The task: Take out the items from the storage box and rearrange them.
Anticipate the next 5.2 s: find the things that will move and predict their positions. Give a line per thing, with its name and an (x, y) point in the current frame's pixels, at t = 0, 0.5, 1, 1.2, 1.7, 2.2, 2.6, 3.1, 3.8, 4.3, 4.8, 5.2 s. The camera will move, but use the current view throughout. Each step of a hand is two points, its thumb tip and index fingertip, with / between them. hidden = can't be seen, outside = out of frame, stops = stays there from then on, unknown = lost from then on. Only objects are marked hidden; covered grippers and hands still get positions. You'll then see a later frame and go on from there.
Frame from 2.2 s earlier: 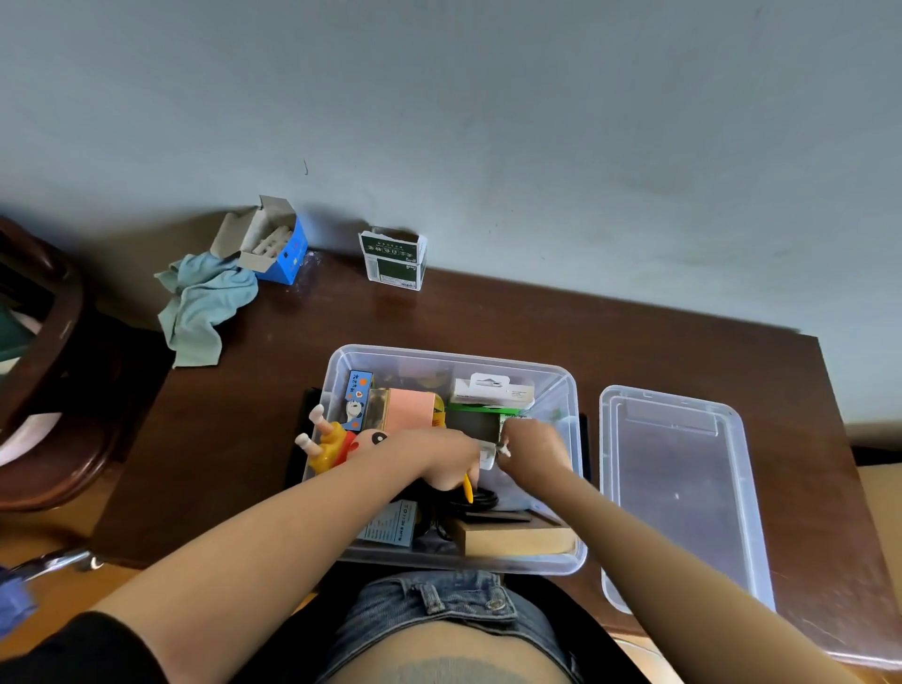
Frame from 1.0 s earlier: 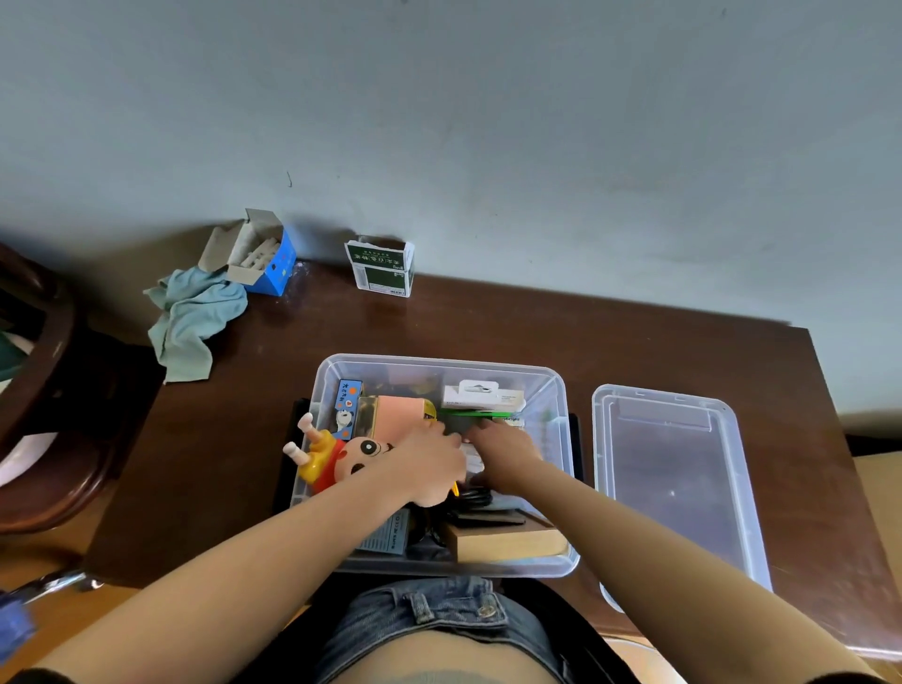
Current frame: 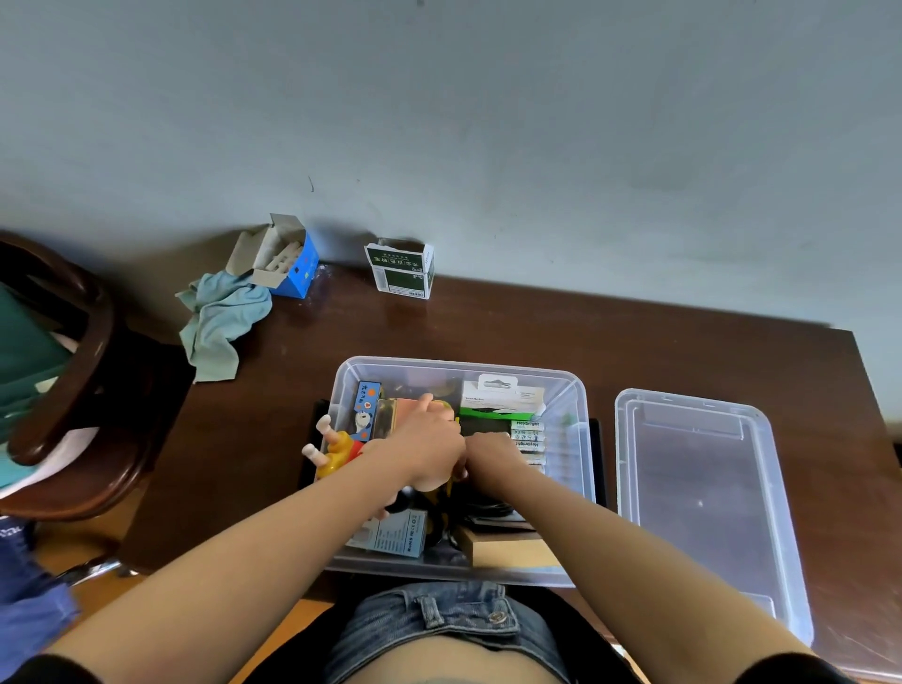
wooden photo frame: (510, 547) (510, 547) (510, 547) (510, 547) (510, 547) (510, 547) (510, 547) (510, 547) (510, 547) (510, 547) (483, 477) (483, 482)
coiled black cable with blue packet: (483, 505) (483, 505) (483, 505) (483, 505) (503, 499) (489, 495) (483, 454) (475, 448) (468, 429) stops
left hand: (446, 450)/(445, 457) (441, 449)/(444, 453) (443, 450)/(445, 453) (453, 452)/(452, 448) (489, 502)/(472, 500) (457, 473)/(466, 473) (456, 440)/(469, 440) (457, 423)/(467, 431) (451, 417)/(470, 403) (456, 421)/(469, 413) (454, 421)/(470, 402) (456, 418)/(476, 403)
right hand: (464, 465)/(470, 466) (466, 457)/(467, 458) (498, 461)/(499, 458) (535, 476)/(535, 455) (543, 471)/(534, 469) (527, 474)/(520, 466) (512, 500)/(509, 478) (497, 492)/(498, 481) (535, 477)/(524, 473) (510, 571)/(489, 502) (508, 465)/(496, 439) (512, 469)/(496, 440)

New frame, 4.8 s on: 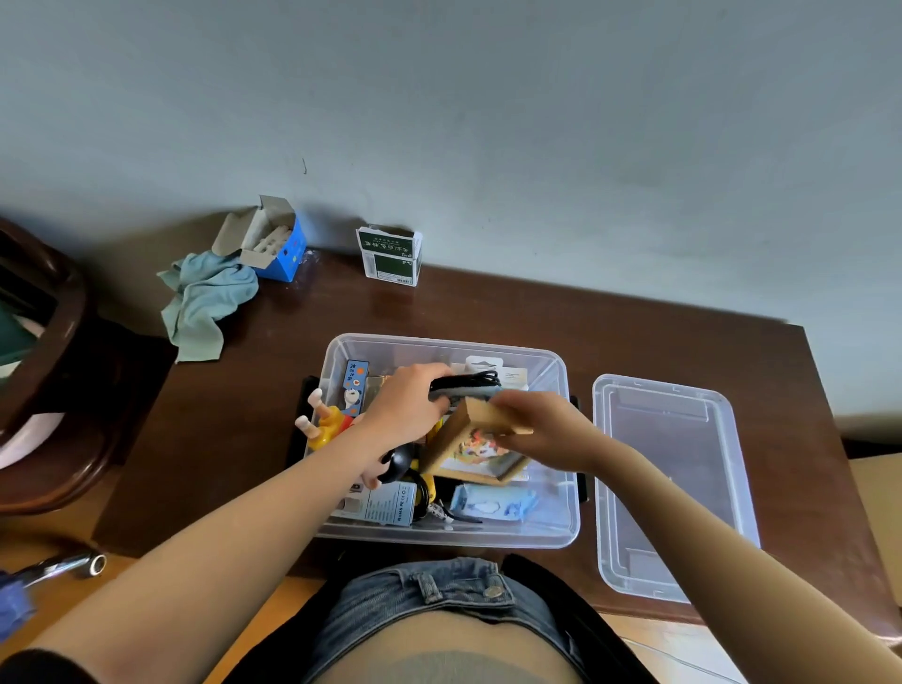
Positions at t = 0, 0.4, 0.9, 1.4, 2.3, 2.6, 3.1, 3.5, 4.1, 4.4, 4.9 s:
wooden photo frame: (476, 440) (478, 441) (496, 521) (496, 521) (496, 521) (496, 521) (496, 521) (496, 521) (496, 521) (496, 521) (508, 515)
coiled black cable with blue packet: (467, 385) (466, 387) (471, 405) (471, 399) (472, 405) (473, 404) (472, 410) (472, 409) (470, 414) (467, 413) (478, 416)
left hand: (445, 396)/(460, 380) (447, 394)/(466, 380) (448, 403)/(471, 386) (443, 396)/(465, 377) (443, 398)/(462, 379) (445, 399)/(462, 379) (442, 402)/(460, 383) (443, 403)/(461, 384) (443, 406)/(461, 387) (445, 410)/(465, 397) (447, 411)/(468, 401)
right hand: (497, 437)/(485, 413) (500, 440)/(486, 413) (464, 473)/(490, 493) (442, 484)/(453, 483) (427, 522)/(450, 517) (434, 527)/(450, 512) (433, 530)/(433, 509) (425, 534)/(433, 510) (417, 500)/(432, 505) (450, 473)/(459, 478) (477, 449)/(481, 459)

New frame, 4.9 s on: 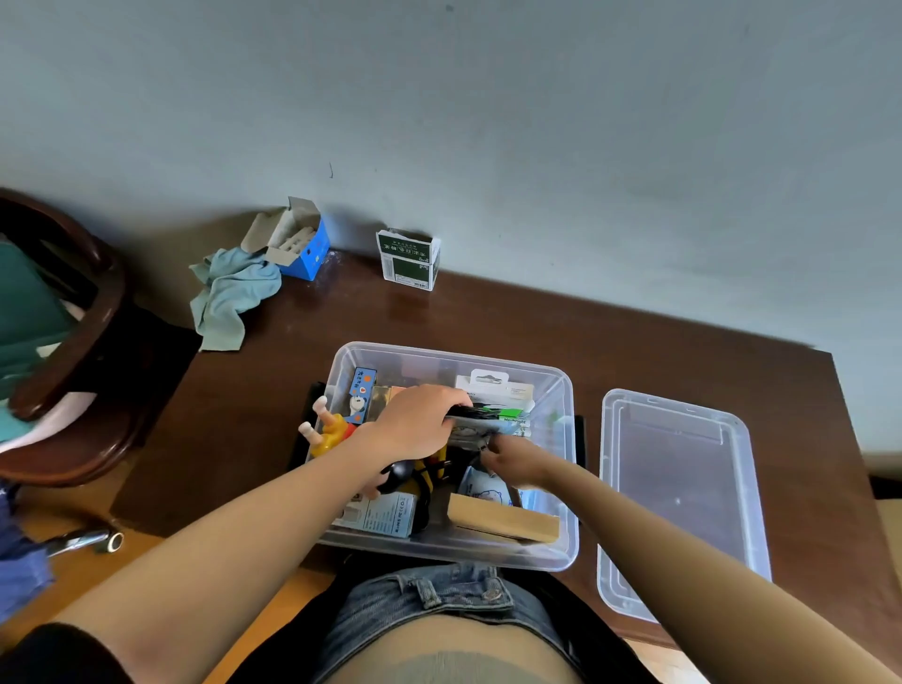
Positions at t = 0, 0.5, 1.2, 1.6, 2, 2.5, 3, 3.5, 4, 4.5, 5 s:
coiled black cable with blue packet: (481, 419) (480, 420) (482, 429) (484, 434) (484, 434) (484, 434) (483, 435) (479, 464) (476, 460) (480, 473) (470, 486)
left hand: (451, 413)/(473, 405) (454, 410)/(474, 403) (451, 416)/(472, 407) (453, 419)/(490, 402) (448, 418)/(469, 418) (451, 419)/(473, 415) (462, 445)/(487, 411) (464, 483)/(474, 452) (450, 459)/(474, 432) (460, 492)/(481, 471) (451, 443)/(466, 447)
right hand: (480, 454)/(484, 464) (476, 445)/(475, 457) (476, 469)/(477, 475) (497, 486)/(500, 498) (529, 493)/(519, 489) (525, 481)/(513, 478) (482, 496)/(490, 486) (492, 501)/(497, 497) (497, 508)/(477, 492) (483, 533)/(482, 523) (475, 457)/(469, 457)

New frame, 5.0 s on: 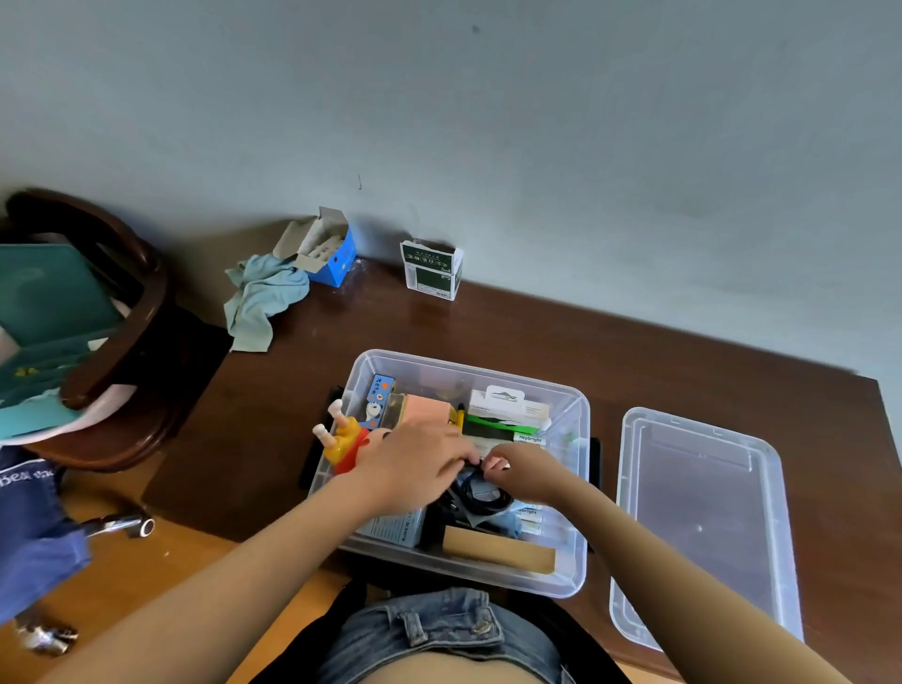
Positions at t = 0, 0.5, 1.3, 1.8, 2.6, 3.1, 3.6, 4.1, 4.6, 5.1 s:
pink cube box: (426, 412) (432, 431) (431, 431) (431, 433) (419, 423) stops
coiled black cable with blue packet: (482, 496) (482, 496) (482, 496) (482, 496) (497, 492) (487, 464) (471, 449) stops
left hand: (462, 454)/(477, 459) (422, 415)/(435, 391) (449, 415)/(436, 403) (443, 414)/(440, 400) (513, 470)/(515, 466) (490, 506)/(483, 497) (500, 513)/(494, 520) (485, 543)/(485, 523) (487, 545)/(487, 521) (493, 536)/(501, 526)
right hand: (487, 469)/(482, 468) (473, 459)/(484, 455) (467, 436)/(450, 436) (466, 434)/(462, 437) (546, 438)/(537, 442) (538, 475)/(534, 481) (522, 498)/(524, 501) (525, 507)/(519, 494) (508, 437)/(519, 449) (503, 446)/(512, 458)

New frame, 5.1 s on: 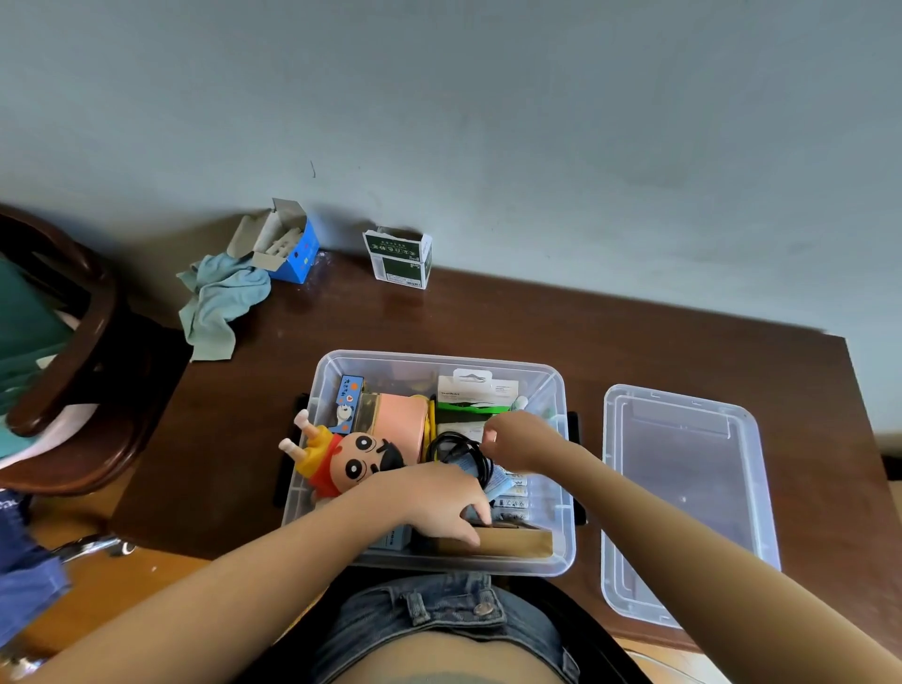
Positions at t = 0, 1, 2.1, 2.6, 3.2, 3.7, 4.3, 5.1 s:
pink cube box: (399, 423) (403, 422) (475, 439) (473, 454) (465, 450) stops
cartoon boy figurine: (342, 461) (342, 461) (342, 461) (377, 458) (387, 452) (386, 395) (314, 384) (300, 407)
left hand: (482, 533)/(490, 521) (397, 413)/(386, 393) (467, 453)/(472, 388) (400, 479)/(403, 400) (401, 484)/(398, 428) (385, 395)/(385, 369) (334, 398)/(303, 368) (304, 397)/(266, 377)
right hand: (487, 438)/(497, 448) (433, 412)/(411, 400) (500, 381)/(480, 414) (485, 412)/(492, 400) (499, 391)/(483, 385) (470, 402)/(455, 410) (399, 445)/(395, 441) (393, 436)/(392, 443)

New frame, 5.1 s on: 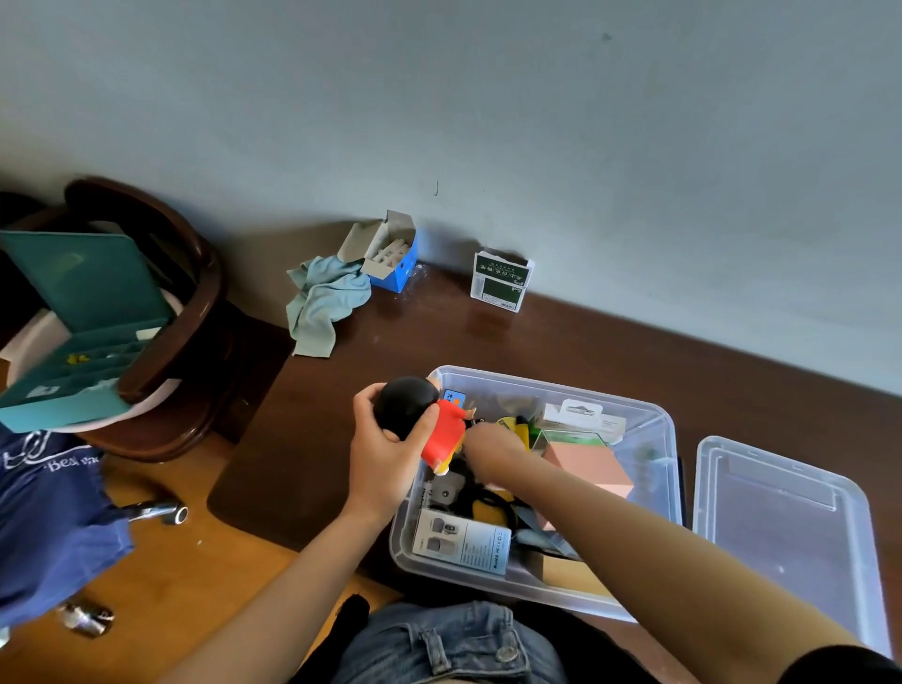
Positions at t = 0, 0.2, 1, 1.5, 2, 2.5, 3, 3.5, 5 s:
pink cube box: (588, 472) (588, 472) (588, 492) (530, 493) (530, 494) (532, 493) (532, 493) (528, 513) (538, 510)
cartoon boy figurine: (427, 422) (453, 426) (501, 425) (501, 425) (501, 425) (501, 425) (501, 425) (501, 425) (480, 470)
left hand: (435, 412)/(397, 387) (463, 417)/(428, 383) (591, 496)/(574, 431) (533, 499)/(535, 438) (535, 498)/(536, 439) (538, 498)/(537, 439) (538, 499)/(537, 439) (538, 519)/(541, 458) (420, 467)/(406, 433)
right hand: (487, 458)/(485, 465) (497, 419)/(512, 433) (629, 462)/(669, 475) (634, 465)/(622, 474) (623, 470)/(602, 465) (622, 466)/(597, 452) (625, 466)/(604, 460) (573, 443)/(566, 451) (477, 425)/(471, 424)

